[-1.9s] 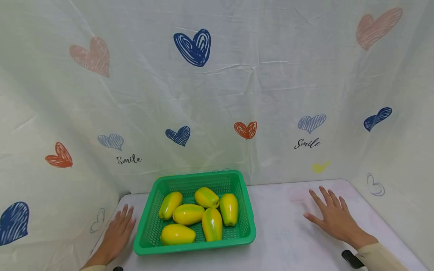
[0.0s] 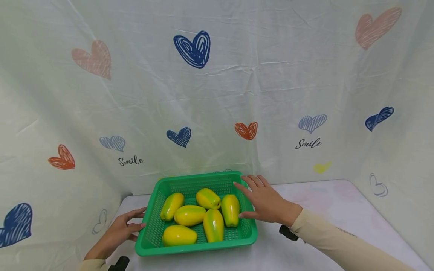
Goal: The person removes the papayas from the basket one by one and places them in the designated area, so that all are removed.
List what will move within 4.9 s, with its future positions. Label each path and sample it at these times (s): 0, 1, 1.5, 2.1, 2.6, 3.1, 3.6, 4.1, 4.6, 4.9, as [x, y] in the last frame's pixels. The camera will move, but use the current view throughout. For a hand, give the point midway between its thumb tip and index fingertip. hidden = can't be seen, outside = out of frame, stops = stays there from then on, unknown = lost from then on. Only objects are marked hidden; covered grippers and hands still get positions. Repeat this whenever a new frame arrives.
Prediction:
yellow-green papaya: [231, 210] [229, 213] [228, 212] [228, 210] [237, 197] [259, 188] [273, 195] [276, 201] stops
right hand: [236, 202] [223, 215] [225, 217] [226, 215] [234, 201] [256, 190] [270, 197] [274, 204] stops

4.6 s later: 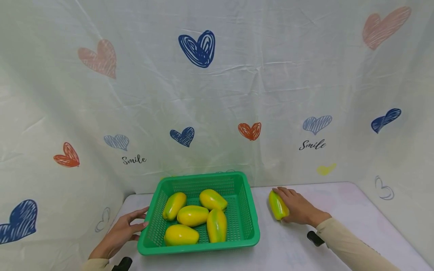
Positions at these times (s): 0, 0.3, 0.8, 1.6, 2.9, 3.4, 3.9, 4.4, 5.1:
yellow-green papaya: [217, 226] [217, 226] [217, 226] [217, 226] [215, 227] [215, 226] [219, 223] [237, 205] [277, 202]
right hand: [276, 208] [277, 209] [276, 207] [238, 208] [213, 232] [213, 232] [217, 228] [235, 210] [277, 203]

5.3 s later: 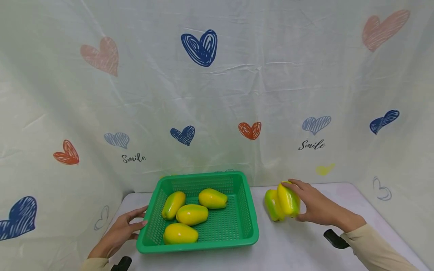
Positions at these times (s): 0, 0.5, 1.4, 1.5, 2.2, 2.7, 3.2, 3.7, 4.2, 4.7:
yellow-green papaya: [288, 199] [299, 203] [295, 205] [295, 206] [294, 205] stops
right hand: [287, 204] [299, 209] [296, 211] [296, 211] [296, 210] [285, 201] [257, 197] [234, 195] [220, 195] [211, 198]

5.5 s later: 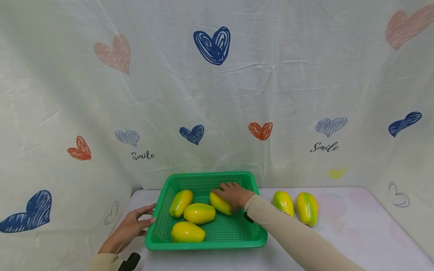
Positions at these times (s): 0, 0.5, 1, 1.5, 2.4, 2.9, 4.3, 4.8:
yellow-green papaya: [221, 202] [224, 206] [229, 202] [247, 194] [297, 195] [325, 203] [332, 210] [331, 209]
right hand: [219, 204] [220, 210] [225, 204] [244, 195] [294, 196] [322, 205] [330, 212] [330, 213]

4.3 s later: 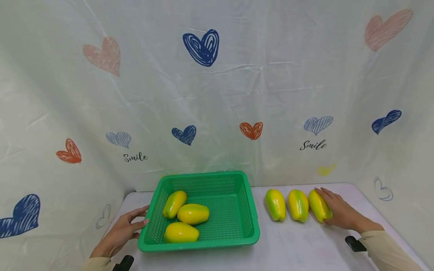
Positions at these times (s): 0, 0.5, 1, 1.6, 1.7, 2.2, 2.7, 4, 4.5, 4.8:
yellow-green papaya: [193, 214] [193, 214] [193, 214] [193, 214] [193, 214] [193, 214] [193, 214] [207, 217] [222, 202] [241, 191]
right hand: [320, 208] [320, 209] [307, 199] [263, 197] [255, 197] [223, 204] [201, 211] [203, 219] [218, 204] [239, 193]

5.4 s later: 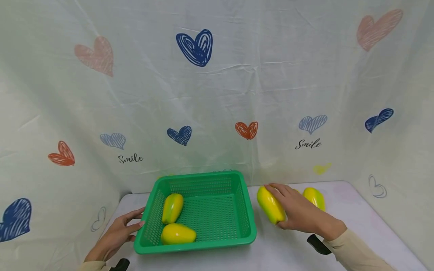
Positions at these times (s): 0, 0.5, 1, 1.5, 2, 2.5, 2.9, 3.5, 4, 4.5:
yellow-green papaya: [271, 205] [280, 226] [282, 233] [283, 236] [283, 236] [282, 237] [275, 244] stops
right hand: [269, 206] [278, 229] [281, 236] [281, 238] [281, 241] [280, 242] [273, 229] [228, 212] [198, 220] [183, 232]

